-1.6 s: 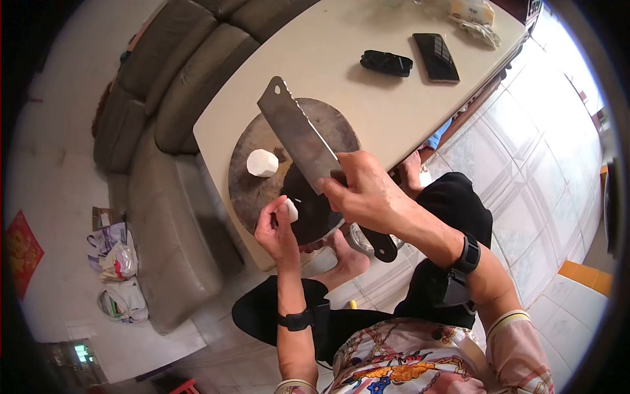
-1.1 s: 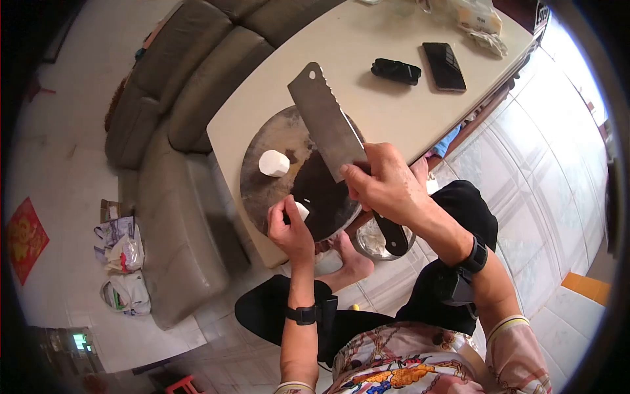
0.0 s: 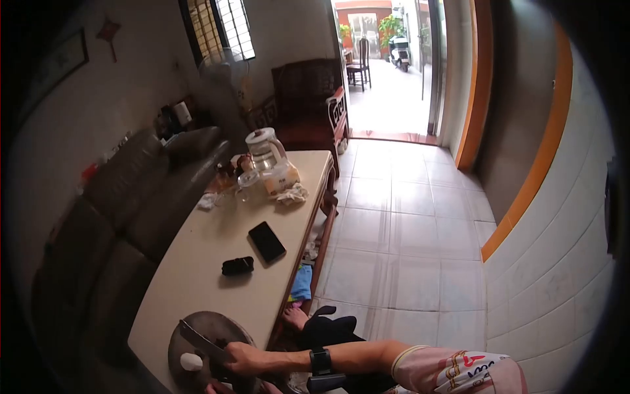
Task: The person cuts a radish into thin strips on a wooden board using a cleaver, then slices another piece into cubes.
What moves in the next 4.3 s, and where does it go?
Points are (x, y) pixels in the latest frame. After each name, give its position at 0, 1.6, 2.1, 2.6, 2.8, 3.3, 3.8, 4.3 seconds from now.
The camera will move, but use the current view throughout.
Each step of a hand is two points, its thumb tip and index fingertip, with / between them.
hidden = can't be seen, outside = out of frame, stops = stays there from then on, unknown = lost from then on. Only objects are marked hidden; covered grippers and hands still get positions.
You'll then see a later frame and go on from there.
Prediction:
steel cleaver with black handle: (207, 345) outside outside outside outside outside outside (209, 377)
left hand: (214, 378)/(213, 378) outside outside outside outside outside outside outside

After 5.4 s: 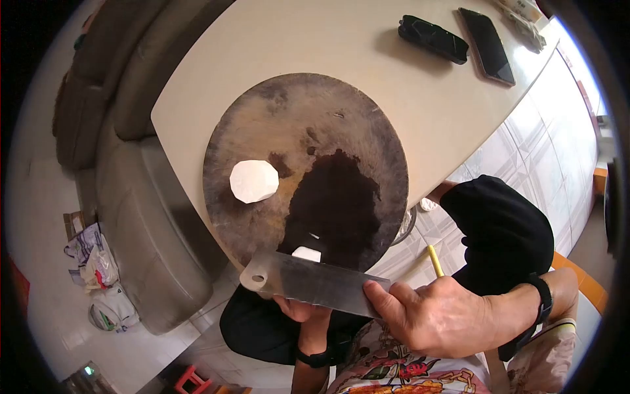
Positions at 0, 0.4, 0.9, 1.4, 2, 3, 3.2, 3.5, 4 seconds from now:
steel cleaver with black handle: (320, 286) (301, 279) (284, 265) (295, 270) (302, 286) (281, 271) (291, 289) (293, 287) (276, 263)
left hand: (323, 278)/(294, 265) (324, 284)/(293, 270) (329, 281)/(303, 272) (326, 282)/(305, 266) (328, 286)/(305, 269) (316, 273)/(308, 269) (334, 276)/(307, 263) (331, 285)/(306, 266) (319, 274)/(309, 270)
right hand: (405, 314)/(377, 279) (383, 308)/(356, 275) (356, 299)/(340, 263) (384, 308)/(372, 274) (385, 310)/(362, 276) (374, 304)/(364, 275) (381, 314)/(365, 280) (381, 312)/(355, 274) (352, 295)/(343, 278)

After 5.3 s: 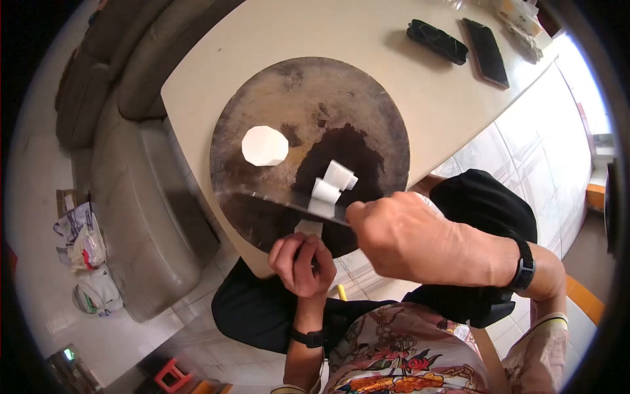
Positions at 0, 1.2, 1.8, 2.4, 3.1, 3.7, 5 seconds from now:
steel cleaver with black handle: (290, 205) (278, 229) (297, 255) (286, 252) (289, 209) (295, 257) (312, 177)
small white radish piece: (309, 229) hidden (307, 231) (307, 230) (308, 233) (307, 230) (310, 242)
left hand: (318, 242)/(310, 237) (320, 246)/(307, 241) (326, 251)/(302, 239) (328, 256)/(303, 242) (319, 240)/(310, 239) (332, 254)/(308, 241) (287, 242)/(271, 224)
right hand: (372, 244)/(370, 234) (346, 263)/(344, 247) (383, 283)/(373, 253) (370, 284)/(348, 241) (362, 247)/(362, 234) (381, 279)/(362, 243) (366, 224)/(383, 238)

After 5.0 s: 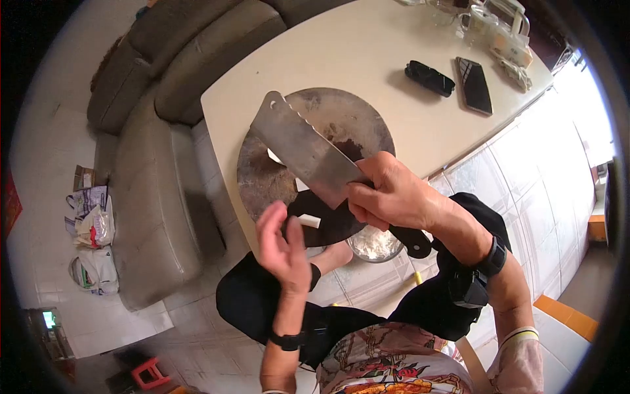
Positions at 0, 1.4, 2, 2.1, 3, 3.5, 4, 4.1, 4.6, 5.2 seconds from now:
steel cleaver with black handle: (315, 158) (340, 151) (317, 204) (321, 193) (319, 232) (314, 232) (300, 208) (303, 207) (307, 234) (298, 213)
left hand: (291, 218)/(281, 203) (315, 222)/(319, 205) (309, 214)/(305, 207) (310, 214)/(303, 204) (314, 245)/(312, 238) (317, 250)/(312, 238) (317, 238)/(317, 233) (317, 237)/(317, 232) (318, 249)/(315, 237) (315, 240)/(316, 235)
right hand: (350, 194)/(363, 210) (375, 200)/(385, 216) (368, 240)/(374, 235) (372, 235)/(378, 230) (386, 257)/(376, 230) (383, 254)/(369, 226) (360, 235)/(355, 224) (368, 239)/(364, 226) (376, 254)/(363, 226) (359, 244)/(357, 229)

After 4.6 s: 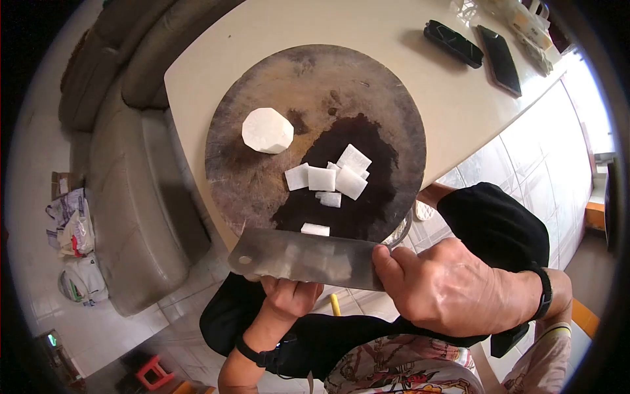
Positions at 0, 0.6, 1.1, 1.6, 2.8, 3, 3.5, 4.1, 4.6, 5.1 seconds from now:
steel cleaver with black handle: (310, 259) (295, 231) (305, 262) (289, 229) (296, 222) (301, 268) (296, 264) (298, 262) (308, 269) (306, 268)
right hand: (409, 284)/(391, 246) (387, 274)/(383, 252) (401, 285)/(382, 250) (376, 261)/(371, 246) (382, 267)/(382, 253) (396, 293)/(385, 260) (390, 286)/(380, 255) (391, 287)/(389, 268) (401, 289)/(387, 256) (400, 282)/(388, 253)

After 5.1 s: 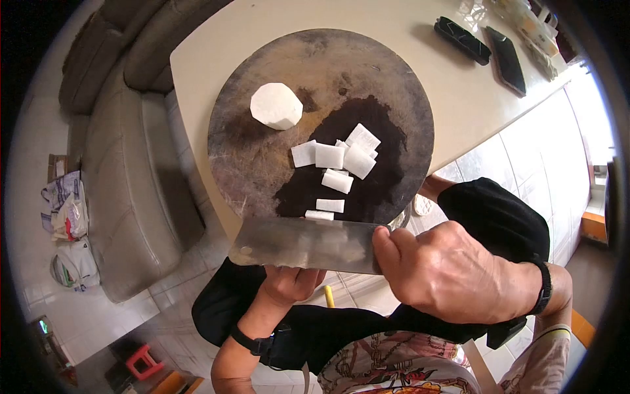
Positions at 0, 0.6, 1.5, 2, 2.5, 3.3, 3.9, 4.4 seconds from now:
steel cleaver with black handle: (311, 245) (308, 241) (332, 190) (320, 244) (314, 247) (311, 240) (307, 238) (291, 206)
left hand: (327, 254)/(323, 239) (325, 248)/(321, 234) (321, 237)/(318, 225) (318, 246)/(316, 238) (326, 251)/(318, 235) (320, 241)/(316, 234) (324, 247)/(318, 235) (320, 238)/(319, 226)
right hand: (408, 263)/(397, 233) (402, 265)/(393, 237) (416, 251)/(420, 238) (413, 282)/(402, 243) (403, 280)/(392, 243) (400, 281)/(402, 256) (399, 280)/(392, 248) (370, 250)/(373, 239)

